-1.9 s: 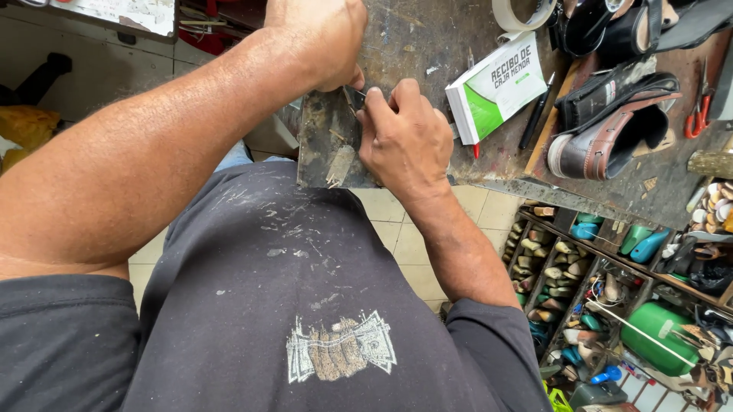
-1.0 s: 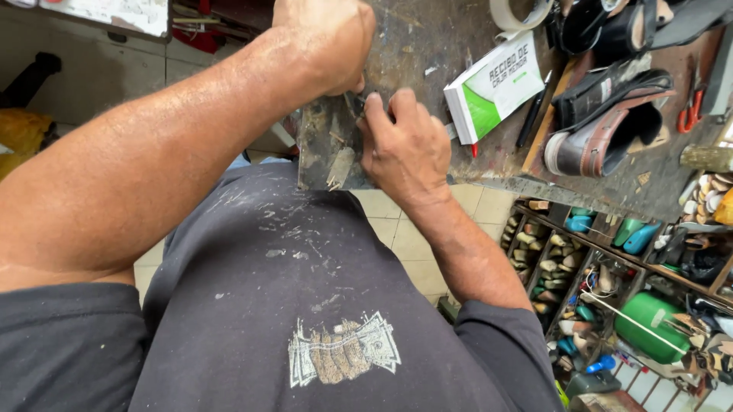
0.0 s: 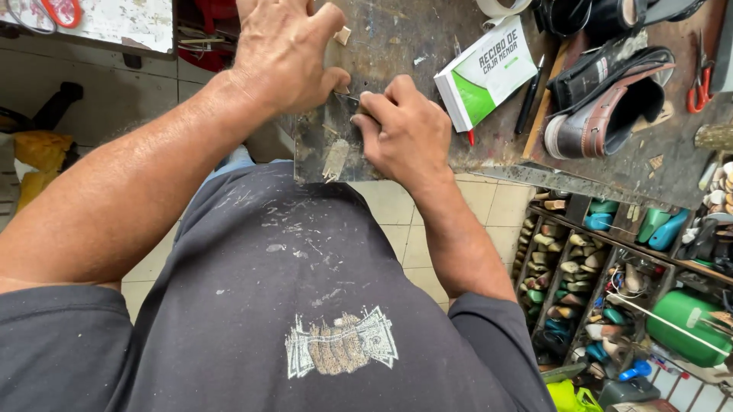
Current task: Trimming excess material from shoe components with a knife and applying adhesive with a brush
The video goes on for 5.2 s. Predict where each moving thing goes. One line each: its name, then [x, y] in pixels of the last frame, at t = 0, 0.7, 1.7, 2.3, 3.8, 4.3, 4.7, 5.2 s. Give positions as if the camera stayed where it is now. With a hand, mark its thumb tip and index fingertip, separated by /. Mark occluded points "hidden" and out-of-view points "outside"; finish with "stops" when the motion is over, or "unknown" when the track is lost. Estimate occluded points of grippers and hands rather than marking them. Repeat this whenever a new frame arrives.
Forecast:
wood-handled knife: [359, 104] [383, 119] [378, 120] [377, 105] [349, 93] stops
small tan leather square: [342, 89] [359, 98] [347, 103] [348, 82] hidden hidden hidden hidden
left hand: [349, 79]/[332, 34] [352, 91]/[342, 35] [334, 92]/[331, 25] [343, 81]/[338, 73] [355, 86]/[346, 32] [353, 83]/[368, 9] [355, 86]/[371, 13] [353, 81]/[354, 23]
right hand: [358, 115]/[369, 106] [384, 132]/[387, 120] [373, 126]/[382, 120] [374, 116]/[383, 108] [353, 97]/[361, 91] [349, 95]/[369, 84] [352, 103]/[370, 93] [354, 107]/[370, 97]

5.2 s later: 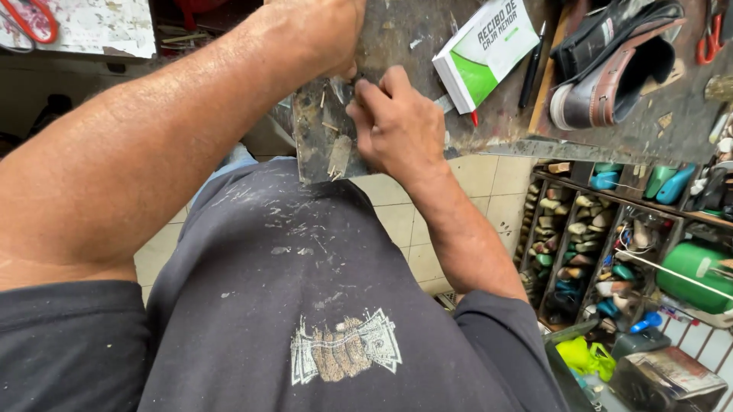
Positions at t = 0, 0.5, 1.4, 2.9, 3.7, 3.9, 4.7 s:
wood-handled knife: [345, 89] [401, 103] [431, 130] stops
left hand: [349, 81]/[345, 20] [359, 93]/[331, 73] [311, 65]/[319, 63] [438, 260]/[439, 246] [561, 203]/[560, 194] [607, 200]/[608, 192] [632, 204]/[636, 193]
right hand: [354, 109]/[369, 97] [410, 119]/[416, 93] [356, 107]/[351, 81] [549, 242]/[550, 243] [720, 129]/[726, 122] [715, 113]/[719, 111] outside

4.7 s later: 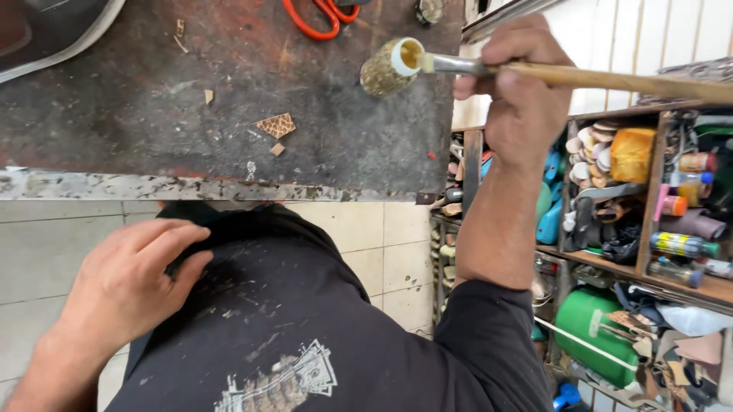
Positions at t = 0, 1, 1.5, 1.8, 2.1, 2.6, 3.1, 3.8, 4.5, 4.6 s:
long wooden glue brush: [584, 78] [617, 10] [493, 51] [450, 9] outside outside outside hidden hidden hidden
brown leather shoe: [48, 32] [48, 32] [48, 32] [48, 32] outside outside outside outside outside outside
left hand: [209, 255]/[206, 234] [215, 255]/[210, 233] [147, 237]/[140, 218] unknown
right hand: [509, 72]/[499, 57] [502, 34]/[512, 19] [512, 23]/[521, 39] unknown

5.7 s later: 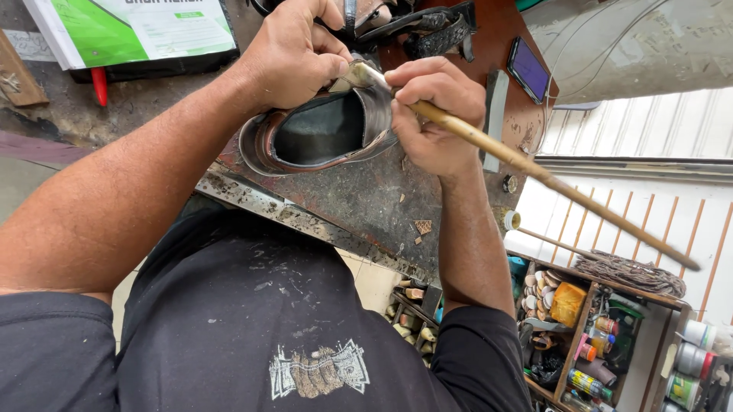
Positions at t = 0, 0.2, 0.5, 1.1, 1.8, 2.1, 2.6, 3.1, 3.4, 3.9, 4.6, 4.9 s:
long wooden glue brush: [527, 166] [549, 149] [552, 118] [551, 73] [553, 88] [551, 101] [591, 202] [628, 306] [616, 270] [632, 268] [625, 285] [610, 302]
brown leather shoe: [323, 126] [322, 124] [322, 125] [322, 127] [322, 126] [322, 126] [315, 129] [296, 92] stops
left hand: [341, 69]/[338, 33] [340, 67]/[336, 29] [342, 67]/[337, 29] [344, 65]/[336, 24] [343, 68]/[336, 29] [337, 65]/[336, 28] [328, 73]/[338, 63] [395, 163]/[397, 147] [444, 237]/[449, 215] [426, 256]/[430, 241] [507, 235]/[519, 205] [462, 238]/[476, 220]
right hand: [399, 95]/[404, 100] [405, 90]/[412, 95] [409, 75]/[422, 75] [405, 56]/[424, 59] [412, 65]/[428, 67] [417, 59]/[432, 65] [486, 79]/[491, 87] [582, 262]/[584, 259] [546, 233]/[549, 233] [574, 243]/[590, 248] [577, 255]/[590, 259] [618, 288]/[608, 282]

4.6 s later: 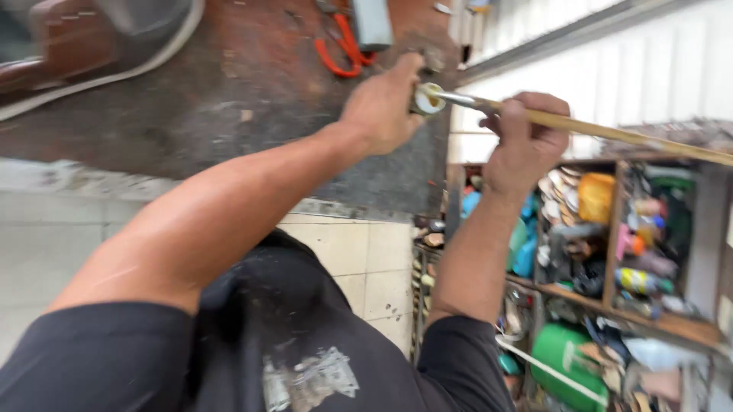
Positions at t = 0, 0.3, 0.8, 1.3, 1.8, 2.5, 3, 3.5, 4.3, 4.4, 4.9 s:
long wooden glue brush: [584, 128] [577, 163] [581, 163] [517, 207] [538, 181] [290, 110] [308, 105] [310, 103] [307, 104] [299, 103] [288, 100]
brown leather shoe: [92, 44] [92, 44] [124, 38] [133, 47] [140, 55] stops
left hand: [419, 122]/[420, 75] [312, 135]/[319, 102] [31, 42]/[59, 72] unknown
right hand: [510, 112]/[524, 109] [584, 139]/[566, 135] [570, 123]/[567, 111] [466, 149]/[480, 150] [478, 144]/[491, 148] [215, 116]/[223, 95] [208, 106]/[217, 90] [211, 103]/[221, 92] [215, 103]/[228, 92] [209, 102]/[222, 89] [189, 104]/[202, 90]

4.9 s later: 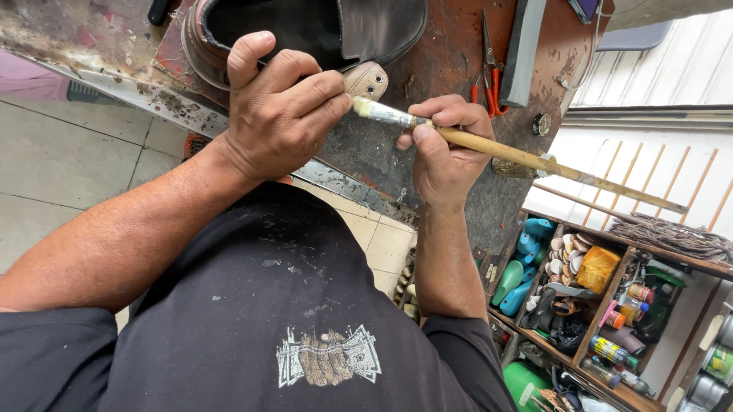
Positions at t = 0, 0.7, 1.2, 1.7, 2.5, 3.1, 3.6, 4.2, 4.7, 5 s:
long wooden glue brush: [519, 157] [532, 167] [529, 170] [527, 181] [522, 169] [513, 183] [575, 293] [259, 220] hidden hidden
brown leather shoe: [305, 30] [304, 31] [305, 32] [306, 32] [305, 26] [302, 23] [300, 12] [301, 27] stops
left hand: [339, 83]/[342, 103] [337, 83]/[344, 102] [339, 83]/[345, 101] [340, 82]/[342, 103] [336, 76]/[340, 100] [331, 66]/[332, 91] [293, 89]/[310, 92] outside outside outside
right hand: [420, 124]/[440, 120] [435, 131]/[455, 128] [419, 130]/[439, 127] [417, 135]/[436, 135] [434, 132]/[452, 132] [411, 133]/[430, 133] [554, 256]/[556, 208] [210, 157]/[198, 165] unknown

